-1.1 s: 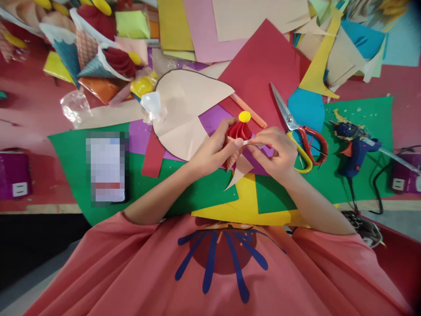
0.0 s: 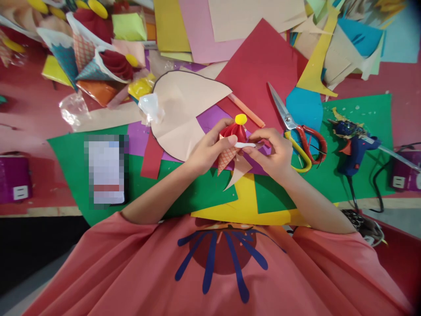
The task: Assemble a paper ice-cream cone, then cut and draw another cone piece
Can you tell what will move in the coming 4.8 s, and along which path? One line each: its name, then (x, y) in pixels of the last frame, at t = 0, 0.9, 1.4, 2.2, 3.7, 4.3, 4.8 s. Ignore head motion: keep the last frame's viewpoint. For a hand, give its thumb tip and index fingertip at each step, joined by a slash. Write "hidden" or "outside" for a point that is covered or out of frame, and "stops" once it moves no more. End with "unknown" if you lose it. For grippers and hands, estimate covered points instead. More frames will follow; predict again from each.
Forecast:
white clay strip: (243, 145) (240, 140) (240, 141) (239, 139) (239, 141) (239, 139) (239, 137)
left hand: (234, 133)/(237, 125) (232, 121)/(243, 129) (230, 123)/(244, 133) (225, 113)/(245, 137) (228, 114)/(244, 145) (223, 111)/(244, 145) (217, 107)/(239, 146)

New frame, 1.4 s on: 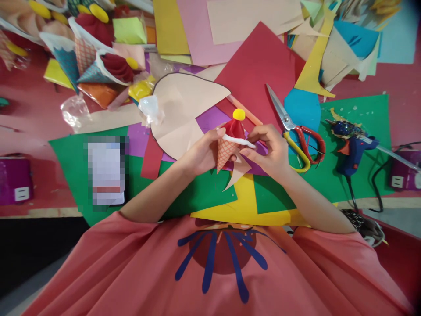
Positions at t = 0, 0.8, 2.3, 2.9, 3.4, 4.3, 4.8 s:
white clay strip: (239, 141) (238, 140) (238, 141) (238, 140) (238, 138) (233, 149) (234, 150)
left hand: (229, 124)/(243, 134) (224, 114)/(244, 138) (227, 115)/(243, 146) (222, 112)/(243, 146) (216, 108)/(238, 146) (216, 113)/(244, 140) (218, 115)/(243, 134)
right hand: (240, 151)/(248, 138) (243, 146)/(252, 142) (244, 147)/(252, 144) (244, 145)/(252, 141) (248, 147)/(250, 141) (248, 151)/(248, 145) (250, 148)/(252, 141)

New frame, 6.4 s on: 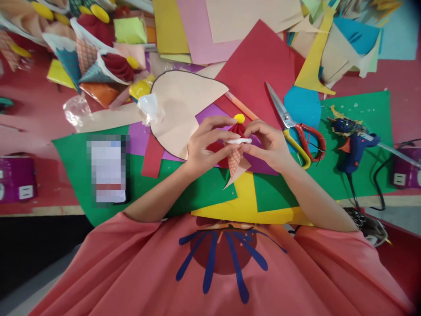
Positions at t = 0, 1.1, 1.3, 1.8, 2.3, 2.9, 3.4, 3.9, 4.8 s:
white clay strip: (239, 141) (236, 142) (237, 141) (238, 140) (235, 139) (233, 138) (234, 139) (231, 139) (236, 140)
left hand: (237, 147)/(240, 137) (240, 147)/(234, 139) (240, 148)/(234, 140) (236, 145)/(236, 139) (234, 143)/(235, 140) (234, 140)/(234, 139) (231, 133)/(228, 136) (236, 140)/(231, 138) (236, 145)/(236, 139)

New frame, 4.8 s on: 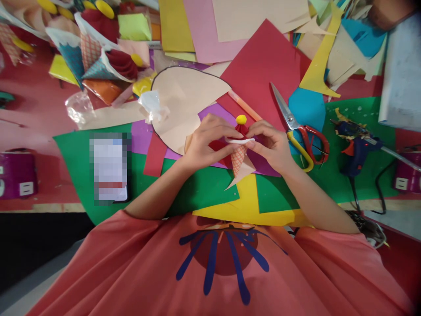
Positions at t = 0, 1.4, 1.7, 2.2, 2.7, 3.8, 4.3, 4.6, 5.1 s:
paper ice-cream cone with red swirl and yellow top: (239, 146) (237, 136) (240, 138) (240, 138) (245, 132) stops
white clay strip: (241, 140) (240, 128) (242, 129) (243, 130) (245, 124) (242, 132) stops
pointed beige paper scrap: (243, 169) (243, 169) (243, 169) (243, 169) (243, 169) hidden (266, 98) stops
left hand: (240, 146)/(241, 140) (231, 135)/(231, 130) (235, 136)/(239, 127) (237, 138)/(241, 128) (241, 143)/(232, 109) (243, 134)/(244, 125) (248, 144)/(240, 123) (246, 145)/(243, 120) (249, 147)/(244, 121)
right hand: (245, 144)/(246, 141) (241, 148)/(242, 122) (240, 150)/(239, 122) (238, 151)/(239, 124) (239, 147)/(248, 120) unknown

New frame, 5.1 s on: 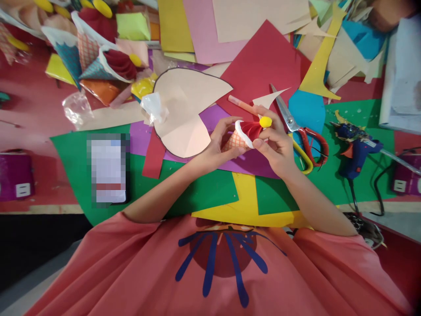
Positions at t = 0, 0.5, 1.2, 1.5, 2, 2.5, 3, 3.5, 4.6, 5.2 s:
white clay strip: (243, 135) (244, 134) (246, 133) (246, 132) (247, 134) (247, 132) (247, 133) (248, 131) (251, 134) (250, 130)
left hand: (248, 150)/(244, 123) (251, 146)/(246, 127) (246, 137)/(243, 128) (245, 134)/(240, 129) (248, 140)/(243, 129) (246, 134)/(245, 131) (247, 133)/(247, 138) (255, 142)/(247, 139) (251, 138)/(249, 145) (247, 134)/(249, 143)
right hand: (252, 143)/(254, 149) (253, 142)/(253, 147) (262, 136)/(253, 133) (259, 134)/(261, 137) (253, 137)/(258, 148) (256, 137)/(255, 143) (261, 136)/(255, 142) (265, 131)/(257, 129) (258, 137)/(254, 137) (266, 131)/(262, 125)

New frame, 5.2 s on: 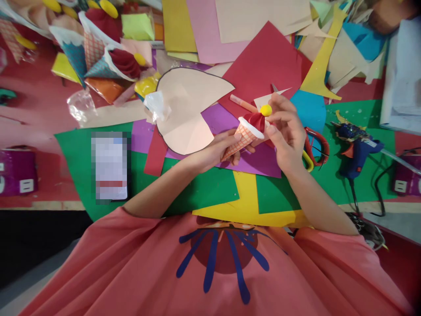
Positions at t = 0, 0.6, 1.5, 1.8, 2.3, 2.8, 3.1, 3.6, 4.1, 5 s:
left hand: (248, 132)/(250, 141) (250, 134)/(247, 142) (248, 131)/(247, 141) (249, 131)/(248, 142) (248, 134)/(247, 136) (249, 137)/(247, 139) (250, 137)/(249, 138) (253, 138)/(248, 139) (254, 139)/(246, 140) (250, 137)/(248, 141)
right hand: (267, 129)/(263, 124) (260, 135)/(257, 136) (260, 132)/(258, 132) (259, 131)/(259, 135) (266, 129)/(262, 128) (259, 133)/(258, 135) (263, 131)/(260, 137) (265, 130)/(259, 139) (256, 136)/(260, 141) (258, 135)/(258, 139)

